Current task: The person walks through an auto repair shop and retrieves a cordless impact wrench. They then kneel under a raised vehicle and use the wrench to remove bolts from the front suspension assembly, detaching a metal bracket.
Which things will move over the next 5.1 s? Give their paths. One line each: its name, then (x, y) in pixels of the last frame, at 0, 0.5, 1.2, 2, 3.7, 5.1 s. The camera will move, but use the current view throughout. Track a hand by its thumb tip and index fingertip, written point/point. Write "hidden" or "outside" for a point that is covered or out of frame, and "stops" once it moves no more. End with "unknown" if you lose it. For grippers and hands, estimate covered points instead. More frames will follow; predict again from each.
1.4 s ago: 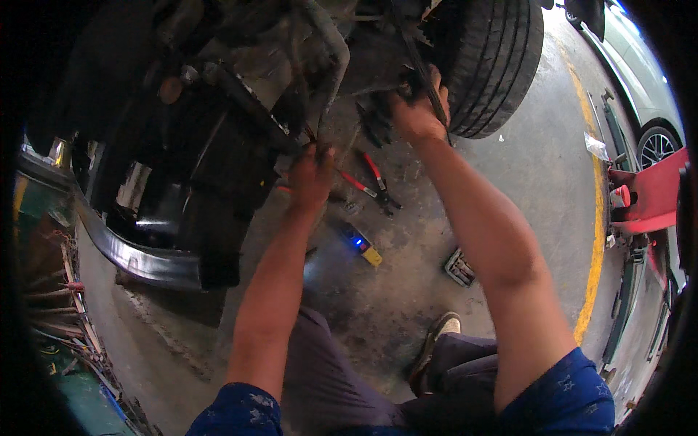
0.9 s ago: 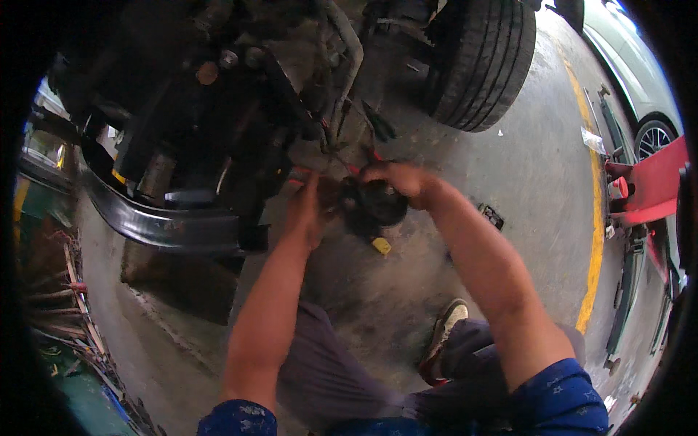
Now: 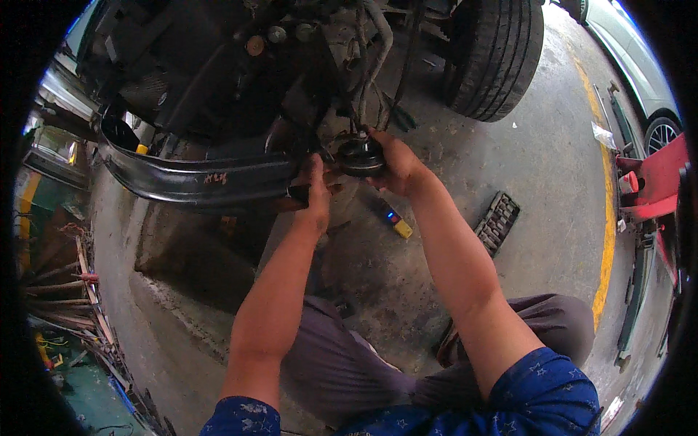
black round car part with metal bracket: (359, 156) (370, 161) (379, 155) (381, 159) (362, 163) (364, 166)
left hand: (315, 153)/(327, 153) (332, 165)/(349, 171) (358, 174)/(377, 156) (363, 184)/(377, 159) (329, 159)/(347, 159) (371, 193)/(369, 186)
right hand: (372, 129)/(357, 145) (386, 135)/(368, 143) (391, 138)/(364, 150) (394, 140)/(367, 150) (384, 140)/(361, 145) (406, 158)/(382, 163)

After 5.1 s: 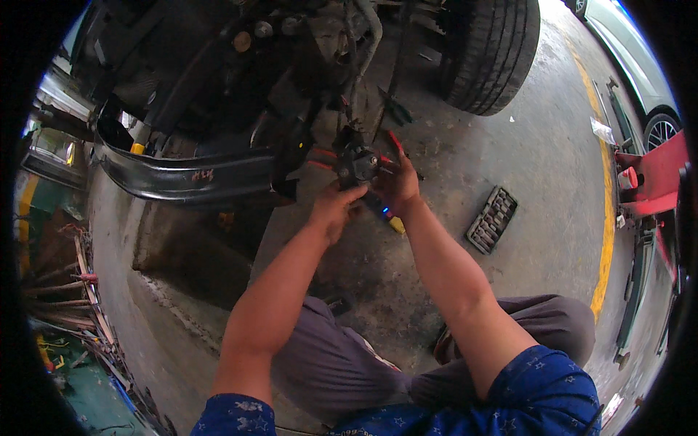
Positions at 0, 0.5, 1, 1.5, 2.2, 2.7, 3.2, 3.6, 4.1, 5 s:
black round car part with metal bracket: (356, 161) (361, 165) (363, 166) (360, 163) (375, 136) (375, 136) (375, 136) (375, 136) hidden hidden
blue cordless impact wrench: hidden (296, 246) (296, 246) (296, 246) (296, 246) (296, 246) (312, 274) (349, 302) (327, 326) (260, 393)
left hand: (363, 188)/(361, 181) (375, 196)/(372, 188) (371, 202)/(373, 189) (369, 201)/(363, 184) (406, 332)/(413, 307) (381, 367)/(386, 344) (292, 246)/(284, 233) (340, 243)/(340, 252) (325, 254)/(322, 250) outside
right hand: (400, 152)/(375, 158) (404, 172)/(392, 179) (393, 168)/(377, 178) (387, 167)/(367, 174) (402, 195)/(389, 205) (327, 252)/(342, 251) (331, 299)/(343, 271) (380, 320)/(369, 297) (378, 304)/(376, 290) outside/(561, 409)

